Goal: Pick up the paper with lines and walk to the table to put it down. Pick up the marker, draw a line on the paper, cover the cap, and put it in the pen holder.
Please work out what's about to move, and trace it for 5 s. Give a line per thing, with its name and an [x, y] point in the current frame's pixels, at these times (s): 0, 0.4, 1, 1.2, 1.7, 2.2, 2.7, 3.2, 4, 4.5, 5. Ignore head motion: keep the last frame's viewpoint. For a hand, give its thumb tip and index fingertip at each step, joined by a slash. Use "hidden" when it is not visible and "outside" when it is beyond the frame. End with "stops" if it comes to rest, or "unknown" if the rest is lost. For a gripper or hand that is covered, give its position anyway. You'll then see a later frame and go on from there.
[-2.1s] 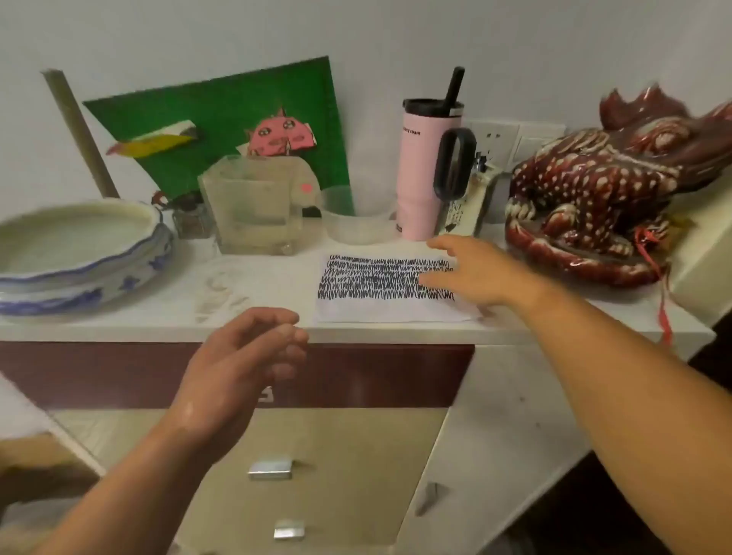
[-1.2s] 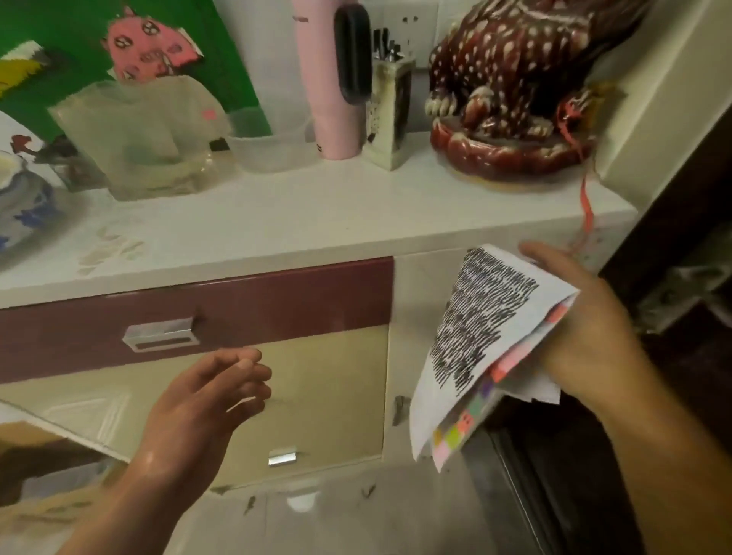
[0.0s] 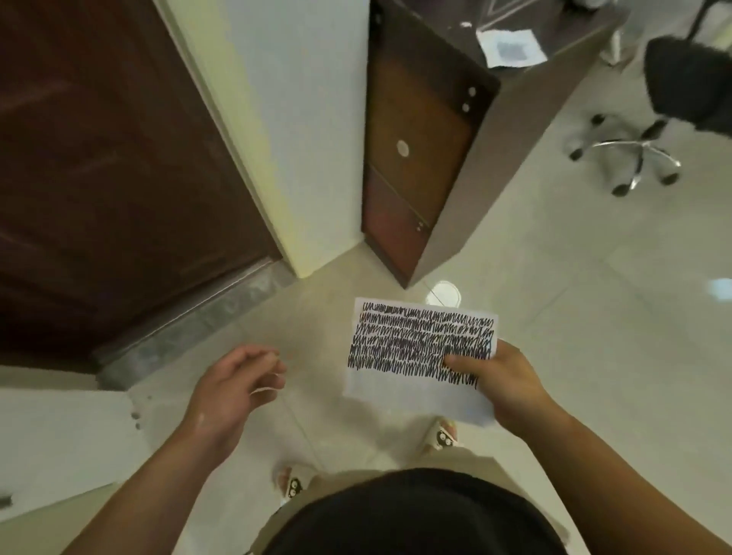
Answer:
white paper with black lines: [421, 359] [629, 326] outside outside outside outside outside outside outside outside outside
left hand: [270, 358]/[277, 356] [526, 263]/[536, 265] [694, 99]/[703, 98] [713, 64]/[719, 62] outside outside outside outside outside outside outside
right hand: [444, 358]/[450, 344] [652, 333]/[656, 321] outside outside outside outside outside outside outside outside outside

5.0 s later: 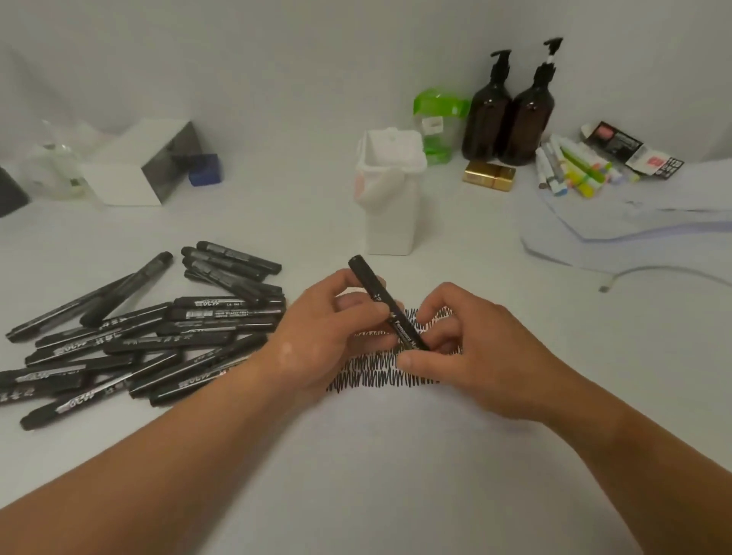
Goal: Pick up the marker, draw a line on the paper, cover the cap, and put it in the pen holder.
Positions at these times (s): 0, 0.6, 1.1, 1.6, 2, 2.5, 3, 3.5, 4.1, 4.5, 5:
black marker: [389, 304] [412, 317] [432, 324] [570, 305] [564, 338] [549, 342] [552, 340] [571, 334] [459, 248] [435, 282] [389, 297]
left hand: [386, 308]/[385, 290] [402, 329]/[413, 321] [424, 334]/[411, 338] [447, 407]/[434, 324] [427, 398]/[413, 325] [428, 396]/[412, 325] [429, 400]/[414, 324] [430, 399]/[413, 323] [364, 316]/[354, 281] [368, 313]/[373, 286] [347, 283]/[350, 301]
right hand: [395, 360]/[419, 330] [414, 323]/[414, 308] [415, 317]/[422, 323] [554, 304]/[527, 298] [516, 353]/[517, 348] [499, 354]/[508, 353] [507, 351]/[513, 350] [526, 349]/[525, 346] [448, 237]/[440, 249] [438, 271]/[432, 277] [394, 301]/[404, 294]

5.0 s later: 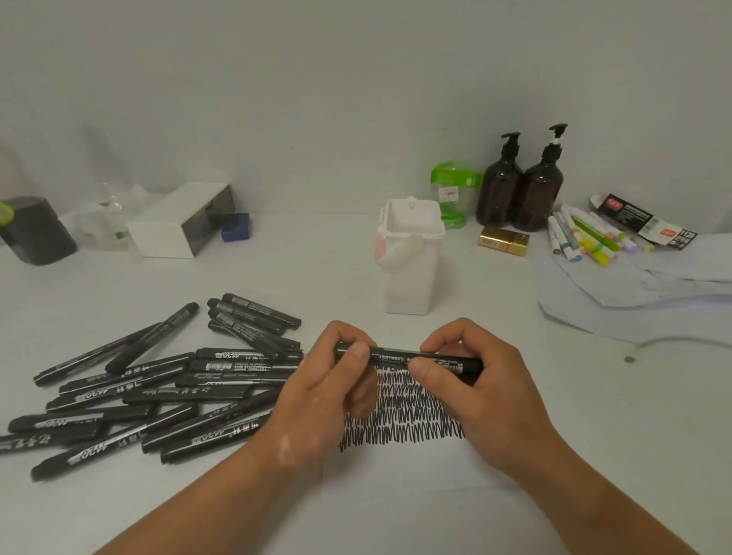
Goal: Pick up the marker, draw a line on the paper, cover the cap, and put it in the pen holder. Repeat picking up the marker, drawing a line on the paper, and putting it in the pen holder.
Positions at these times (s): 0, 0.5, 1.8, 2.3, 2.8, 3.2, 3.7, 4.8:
black marker: [408, 359] [408, 363] [445, 150] [416, 199] [397, 232] stops
black marker: [223, 438] [223, 438] [223, 438] [223, 438] [223, 438] [223, 438] [288, 404] [402, 379]
left hand: [368, 344]/[369, 362] [371, 347]/[366, 367] [340, 341]/[346, 333] [331, 339]/[330, 330] [331, 342]/[333, 343] [220, 416]/[218, 409] [276, 423]/[284, 415] [392, 395]/[391, 391]
right hand: [414, 365]/[425, 357] [414, 360]/[431, 368] [449, 113]/[449, 123] [388, 215]/[402, 241] [425, 206]/[424, 223] [444, 370]/[452, 382] [433, 388]/[437, 398] [371, 386]/[378, 391]

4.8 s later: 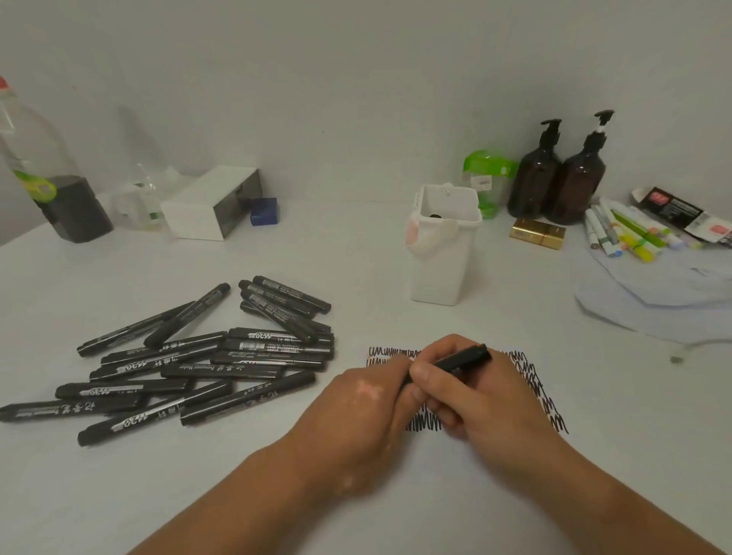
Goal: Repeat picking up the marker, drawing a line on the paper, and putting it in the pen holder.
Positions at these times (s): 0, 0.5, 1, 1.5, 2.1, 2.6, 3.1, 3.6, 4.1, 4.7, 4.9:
black marker: [438, 367] [457, 374] [521, 349] [463, 384] [448, 396] [454, 392] [467, 385] [492, 344] [455, 350] [432, 364] [431, 364]
left hand: [431, 382]/[426, 378] [441, 389]/[426, 387] [406, 470]/[404, 386] [420, 455]/[408, 372] [418, 454]/[409, 371] [418, 457]/[408, 374] [420, 457]/[410, 373] [372, 369]/[383, 326] [394, 371]/[403, 343] [384, 340]/[378, 362] [385, 342]/[378, 364]
right hand: [411, 371]/[417, 377] [429, 370]/[434, 391] [496, 337]/[505, 343] [432, 396]/[432, 389] [422, 408]/[419, 403] [425, 403]/[426, 400] [438, 397]/[436, 392] [488, 335]/[473, 336] [475, 351]/[468, 350] [437, 368]/[446, 366] [436, 370]/[449, 372]

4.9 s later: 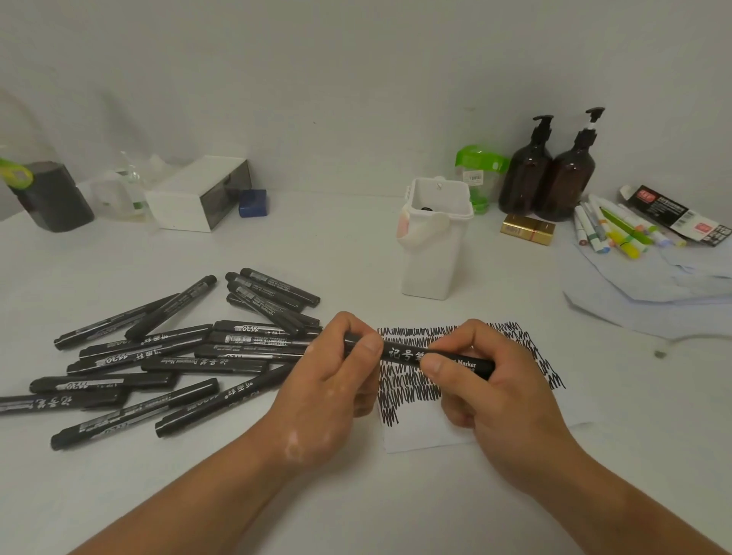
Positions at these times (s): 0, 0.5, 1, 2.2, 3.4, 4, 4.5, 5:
black marker: [420, 356] [409, 348] [383, 330] [460, 179] [433, 209] stops
black marker: [223, 400] [223, 400] [223, 400] [223, 400] [223, 400] [225, 397] [327, 391] [396, 338]
left hand: [373, 335]/[367, 357] [379, 334]/[372, 339] [382, 336]/[397, 325] [373, 348]/[377, 338] [372, 348]/[373, 340] [223, 409]/[227, 397] [324, 396]/[329, 392] [412, 360]/[408, 336]
right hand: [425, 363]/[438, 364] [418, 357]/[427, 360] [410, 376]/[411, 364] [458, 152]/[454, 160] [460, 349]/[462, 357] [444, 365]/[443, 362] [440, 374]/[448, 382] [422, 390]/[437, 357]

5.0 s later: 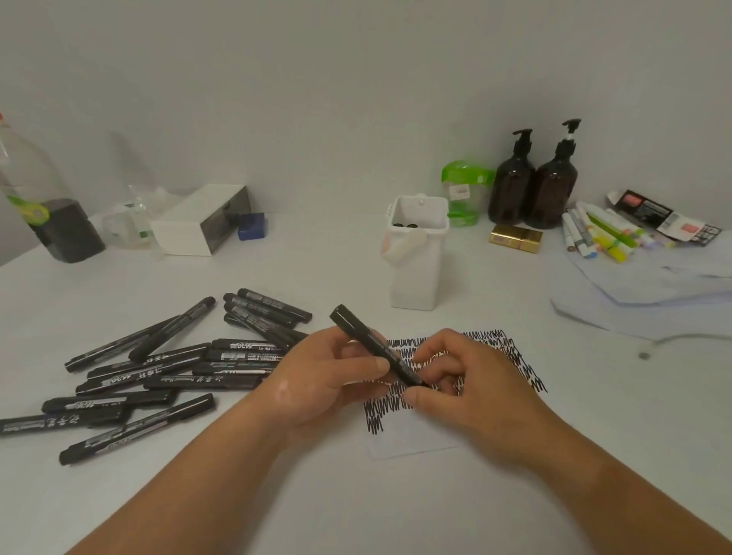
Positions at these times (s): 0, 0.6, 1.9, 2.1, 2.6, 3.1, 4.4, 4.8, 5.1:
black marker: [379, 349] [417, 358] [432, 380] [433, 384] [435, 387] [439, 381] [425, 353] [404, 356] [408, 353]
left hand: [391, 370]/[389, 347] [401, 371]/[415, 355] [394, 438]/[395, 371] [391, 424]/[394, 371] [390, 425]/[395, 371] [390, 425]/[395, 371] [377, 371]/[387, 349] [363, 334]/[365, 359] [367, 335]/[360, 361]
right hand: [401, 398]/[415, 366] [403, 369]/[398, 360] [402, 393]/[400, 385] [400, 395]/[400, 392] [403, 401]/[401, 395] [410, 395]/[407, 388] [438, 350]/[427, 346] [408, 370]/[412, 356] [412, 364]/[419, 361]

